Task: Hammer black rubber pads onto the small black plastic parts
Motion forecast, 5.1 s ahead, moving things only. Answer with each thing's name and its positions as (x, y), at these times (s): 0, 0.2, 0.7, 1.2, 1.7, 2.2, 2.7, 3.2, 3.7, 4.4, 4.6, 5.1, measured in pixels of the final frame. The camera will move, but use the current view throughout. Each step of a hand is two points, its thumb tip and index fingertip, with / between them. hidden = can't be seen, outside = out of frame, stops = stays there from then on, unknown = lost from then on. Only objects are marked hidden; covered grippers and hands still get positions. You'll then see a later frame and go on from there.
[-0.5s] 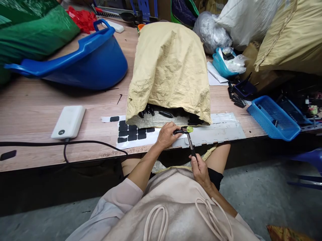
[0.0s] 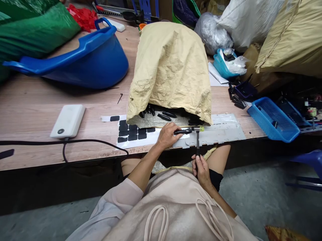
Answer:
small black plastic part: (182, 132) (182, 132) (184, 140) hidden hidden hidden hidden hidden hidden hidden hidden hidden
small black plastic part: (164, 117) (164, 117) (164, 117) (164, 117) (164, 117) (180, 131) (179, 132) (178, 132) (179, 131) (180, 131) (181, 137) hidden
left hand: (181, 134)/(181, 131) (181, 134)/(181, 131) (183, 143)/(184, 140) (177, 160)/(179, 156) (164, 119)/(166, 115) (178, 132)/(179, 129) (180, 134)/(180, 131) (180, 133)/(180, 130) (179, 134)/(180, 131) (179, 134)/(179, 131) (183, 139)/(182, 136) (178, 160)/(179, 156)

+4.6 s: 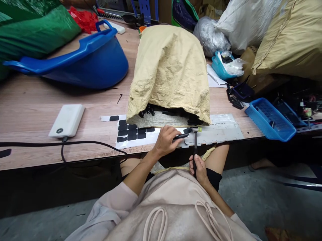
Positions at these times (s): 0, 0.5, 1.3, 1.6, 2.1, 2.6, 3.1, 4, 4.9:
small hammer with yellow tip: (195, 149) (195, 148) (195, 149) (195, 149) (195, 146) (189, 146) (189, 145) (197, 149) (197, 149)
small black plastic part: hidden hidden (169, 115) (175, 129) (175, 131) (175, 131) (176, 131) (175, 132) (177, 159)
left hand: (182, 138)/(181, 136) (177, 160)/(178, 156) (169, 118)/(170, 116) (175, 131)/(176, 128) (176, 133)/(177, 130) (176, 133)/(177, 129) (176, 133)/(177, 129) (177, 134)/(176, 131) (178, 162)/(178, 160)

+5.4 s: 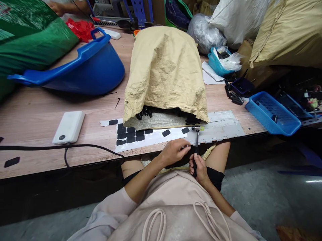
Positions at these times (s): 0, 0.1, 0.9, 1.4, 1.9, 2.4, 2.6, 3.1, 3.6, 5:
small hammer with yellow tip: (196, 148) (196, 148) (196, 148) (194, 147) (192, 146) (187, 146) (194, 145) (197, 147) stops
small black plastic part: hidden hidden (186, 125) (179, 130) (178, 130) (176, 130) (178, 130) (179, 130) (181, 155) hidden
left hand: (189, 147)/(192, 146) (190, 132)/(193, 129) (182, 127)/(182, 125) (177, 133)/(178, 130) (177, 132)/(178, 129) (177, 132)/(178, 130) (177, 133)/(178, 130) (178, 133)/(177, 130) (178, 157)/(179, 155) (176, 131)/(176, 128)

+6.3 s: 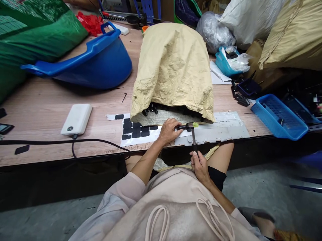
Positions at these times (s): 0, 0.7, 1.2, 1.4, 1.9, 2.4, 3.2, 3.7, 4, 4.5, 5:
small hammer with yellow tip: (194, 143) (202, 144) (202, 144) (202, 144) (201, 144) (201, 145) (201, 144) (201, 145) (201, 144) (199, 144) (195, 144)
small black plastic part: (182, 127) (184, 129) (183, 158) (176, 154) hidden hidden hidden hidden hidden hidden hidden
left hand: (181, 130)/(182, 127) (182, 131)/(182, 128) (180, 161)/(182, 159) (178, 157)/(178, 154) (160, 120)/(160, 115) (150, 115)/(149, 113) (179, 130)/(179, 127) stops
right hand: (194, 152)/(190, 156) (201, 150)/(196, 154) (200, 150)/(195, 155) (201, 150)/(195, 155) (200, 150)/(195, 155) (200, 150)/(195, 155) (200, 150)/(195, 155) (200, 151)/(195, 156) (199, 152)/(194, 157) (198, 153)/(193, 157) (195, 153)/(191, 158)

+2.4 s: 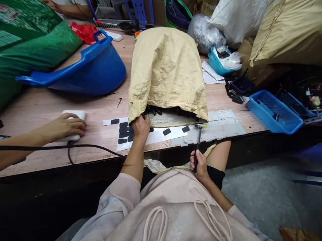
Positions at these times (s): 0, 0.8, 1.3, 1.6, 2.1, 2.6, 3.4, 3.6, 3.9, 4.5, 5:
small hammer with yellow tip: (198, 144) (198, 144) (198, 144) (197, 143) (196, 143) (192, 144) (190, 144) (185, 146) (193, 144) stops
small black plastic part: hidden (176, 129) (176, 129) (177, 129) (177, 130) (177, 130) (176, 129) (173, 130) (177, 130) (177, 138) (175, 155)
left hand: (146, 118)/(145, 115) (176, 131)/(175, 128) (176, 131)/(176, 129) (176, 132)/(176, 129) (176, 132)/(176, 129) (176, 132)/(177, 129) (176, 131)/(177, 128) (175, 131)/(177, 129) (176, 132)/(177, 128) (176, 142)/(177, 140) (175, 159)/(177, 155)
right hand: (197, 149)/(192, 155) (197, 150)/(192, 155) (197, 150)/(192, 155) (196, 151)/(192, 156) (195, 152)/(191, 157) (192, 153)/(188, 158) (188, 155)/(186, 158) (186, 155)/(185, 159) (193, 152)/(189, 156) (195, 150)/(190, 155) (195, 150)/(190, 155)

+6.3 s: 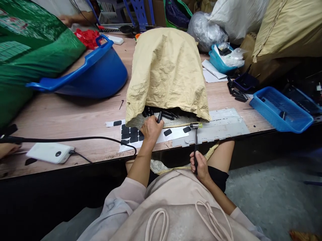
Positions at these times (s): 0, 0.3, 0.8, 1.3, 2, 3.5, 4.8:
small black plastic part: (159, 117) (174, 128) (178, 130) (176, 130) (177, 130) (183, 158) hidden
left hand: (161, 122)/(159, 122) (172, 130)/(173, 128) (178, 133)/(177, 130) (178, 132)/(177, 130) (177, 132)/(177, 129) (183, 163)/(185, 159) (179, 133)/(179, 130)
right hand: (196, 151)/(191, 156) (196, 151)/(191, 156) (195, 151)/(191, 154) (191, 156)/(189, 154) (192, 155)/(189, 153) (195, 151)/(191, 155) (197, 152)/(192, 156)

